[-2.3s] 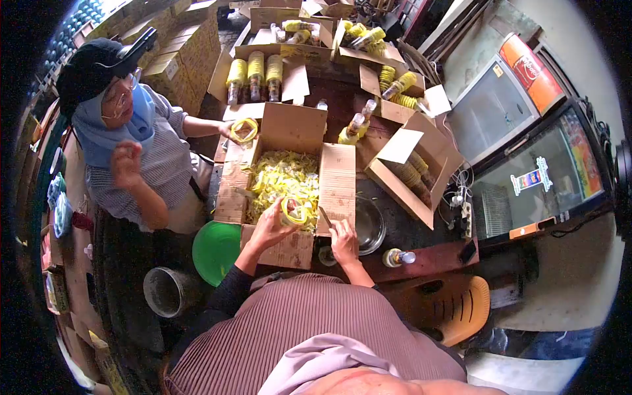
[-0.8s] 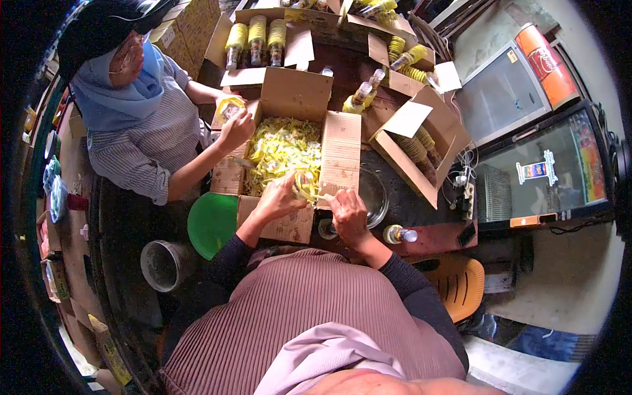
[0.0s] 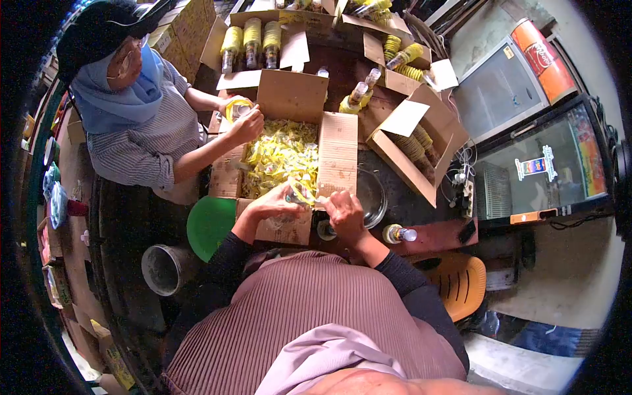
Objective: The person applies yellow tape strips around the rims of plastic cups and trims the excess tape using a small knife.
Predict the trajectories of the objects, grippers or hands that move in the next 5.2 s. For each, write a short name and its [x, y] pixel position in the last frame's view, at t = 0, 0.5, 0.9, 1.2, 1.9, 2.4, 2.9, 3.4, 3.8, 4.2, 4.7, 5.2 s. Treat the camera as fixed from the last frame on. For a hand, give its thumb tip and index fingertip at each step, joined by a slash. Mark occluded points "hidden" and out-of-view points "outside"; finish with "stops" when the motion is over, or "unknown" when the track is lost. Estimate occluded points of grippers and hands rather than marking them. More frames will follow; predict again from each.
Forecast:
small knife: [317, 201] [314, 202] [313, 201] [314, 200] [319, 191] [324, 201] [314, 204] [312, 189] [327, 188] [326, 197] [327, 203] [319, 201]
left hand: [302, 211]/[306, 193] [300, 206]/[304, 200] [303, 202]/[298, 180] [305, 212]/[299, 184] [303, 207]/[304, 185] [305, 207]/[300, 182] [303, 213]/[304, 195] [302, 207]/[302, 192] [303, 199]/[293, 173] [304, 201]/[297, 173] [314, 208]/[299, 182] [309, 209]/[294, 182]

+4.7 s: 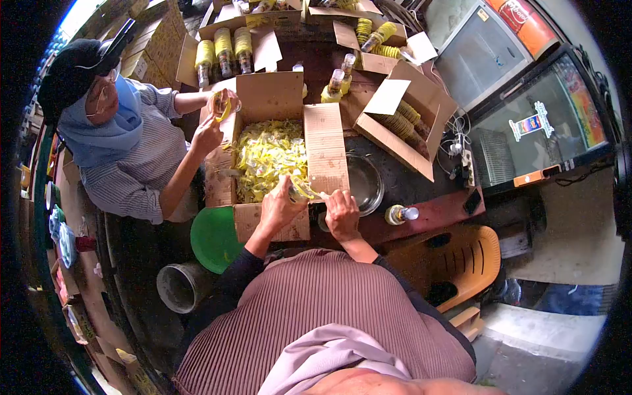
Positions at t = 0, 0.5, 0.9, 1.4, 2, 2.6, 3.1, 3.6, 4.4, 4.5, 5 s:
clear plastic cup with yellow rim: [299, 191] [294, 190] [292, 191] [297, 189] [296, 194] [296, 205] [303, 206] [308, 202] [296, 198] [295, 198] [301, 197]
small knife: [318, 195] [310, 194] [310, 194] [321, 187] [315, 203] [309, 203] [315, 203] [317, 194] [310, 192] [309, 191] [320, 192]
left hand: [307, 202]/[288, 178] [302, 204]/[284, 179] [297, 200]/[295, 188] [304, 202]/[297, 183] [298, 207]/[288, 182] [301, 214]/[285, 195] [313, 217]/[290, 193] [314, 212]/[294, 192] [306, 198]/[295, 186] [304, 198]/[298, 188] [306, 199]/[300, 191]

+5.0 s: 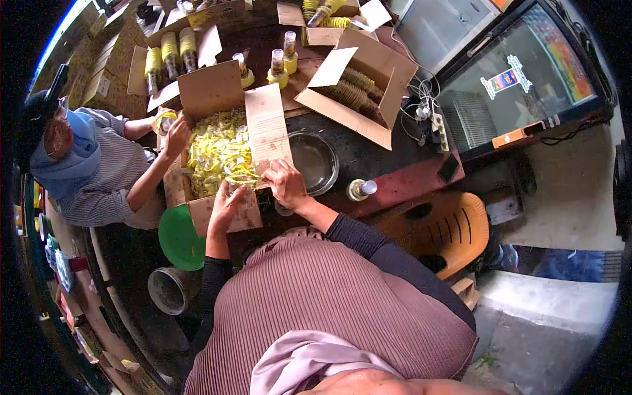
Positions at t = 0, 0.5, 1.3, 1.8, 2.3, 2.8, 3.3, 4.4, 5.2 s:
clear plastic cup with yellow rim: [240, 186] [241, 185] [238, 184] [231, 185] [219, 201] [206, 204] [208, 198] [217, 194] [232, 191]
small knife: [257, 178] [253, 179] [260, 168] [255, 174] [243, 181] [221, 178] [225, 198] [233, 200] [241, 195]
left hand: [244, 186]/[240, 179] [256, 190]/[244, 180] [245, 187]/[238, 183] [239, 189]/[228, 179] [227, 207]/[215, 194] [212, 214]/[203, 199] [214, 206]/[206, 191] [226, 197]/[213, 183] [234, 200]/[232, 190]
right hand: [269, 180]/[268, 179] [266, 181]/[264, 179] [272, 172]/[270, 172] [266, 180]/[268, 178] [253, 189]/[257, 187] [231, 191]/[233, 189] [232, 203]/[236, 203] [242, 205]/[238, 200] [247, 201]/[245, 196]

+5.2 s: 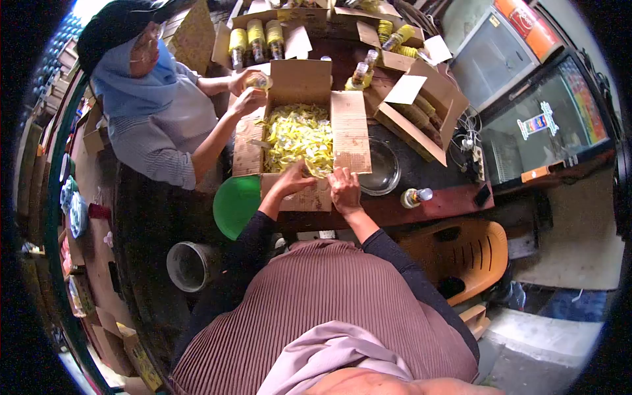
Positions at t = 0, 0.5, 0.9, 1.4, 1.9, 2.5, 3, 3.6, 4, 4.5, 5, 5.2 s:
small knife: [327, 175] [324, 171] [327, 165] [328, 173] [331, 173] [340, 170] [339, 169] [342, 163] [339, 161] [337, 163] [333, 155] [333, 157]
left hand: [314, 180]/[312, 171] [313, 179]/[309, 171] [311, 171]/[300, 149] [322, 178]/[315, 157] [323, 178]/[320, 176] [330, 176]/[325, 173] [335, 175]/[328, 172] [324, 176]/[316, 159] [323, 167]/[317, 156] [331, 174]/[323, 161] [322, 172]/[311, 160] [316, 180]/[302, 168]
right hand: [332, 181]/[330, 176] [333, 174]/[332, 173] [337, 169]/[338, 167] [333, 177]/[331, 172] [337, 177]/[337, 175] [345, 174]/[345, 174] [344, 175]/[345, 174] [348, 166]/[348, 167] [346, 164]/[346, 164] [346, 166]/[342, 164] [345, 161]/[345, 160] [342, 164]/[342, 162]

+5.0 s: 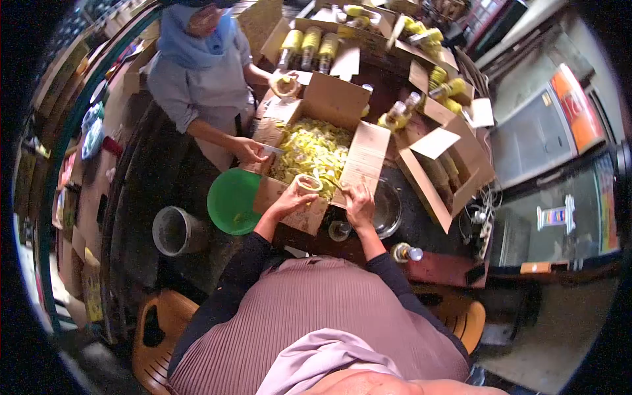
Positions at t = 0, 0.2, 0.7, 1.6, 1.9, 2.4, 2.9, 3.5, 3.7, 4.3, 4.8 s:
clear plastic cup with yellow rim: [308, 187] [298, 191] [283, 206] [297, 194] [293, 195] [309, 189] [315, 174] [325, 164] [322, 157] [321, 158] [316, 158]
small knife: [335, 184] [334, 185] [337, 186] [331, 195] [336, 197] stops
open cardboard box of stacked cups: [444, 172] [444, 172] [444, 172] [444, 172] [444, 172] [444, 172] [444, 172] [442, 174] [443, 175] [442, 166] [443, 147]
left hand: [317, 195]/[312, 180] [308, 201]/[300, 184] [292, 214]/[282, 198] [307, 206]/[296, 184] [304, 206]/[294, 186] [317, 200]/[309, 180] [324, 186]/[317, 167] [331, 175]/[324, 157] [330, 168]/[322, 150] [328, 170]/[319, 150] [323, 170]/[314, 150]
right hand: [345, 193]/[346, 192] [341, 194]/[343, 193] [344, 194]/[350, 184] [335, 203]/[347, 186] [337, 202]/[347, 187] [379, 197]/[393, 190] [415, 193]/[410, 190] [464, 152]/[474, 144] [470, 153]/[481, 139] [474, 135]/[470, 126] [468, 113]/[468, 111]

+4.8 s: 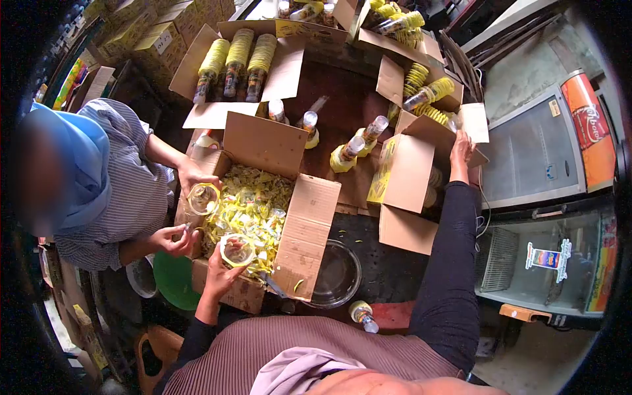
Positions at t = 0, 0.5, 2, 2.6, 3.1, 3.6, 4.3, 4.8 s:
clear plastic cup with yellow rim: [237, 251] [240, 251] [239, 275] [234, 309] [227, 313] [212, 309] [211, 312] [218, 310]
small knife: [275, 287] [275, 287] [275, 287] [275, 287] [275, 287] [275, 287] [275, 288] [274, 274]
left hand: [247, 265]/[234, 240] [250, 266]/[237, 240] [250, 289]/[238, 263] [243, 323]/[235, 299] [234, 325]/[228, 305] [220, 321]/[213, 300] [221, 324]/[214, 303] [227, 321]/[221, 301]
right hand: [457, 136]/[457, 132] [428, 201]/[442, 193] [383, 223]/[407, 214] [292, 314]/[297, 302] [283, 329]/[279, 318] [312, 323]/[321, 317] [281, 316]/[281, 313] [276, 297]/[277, 294]

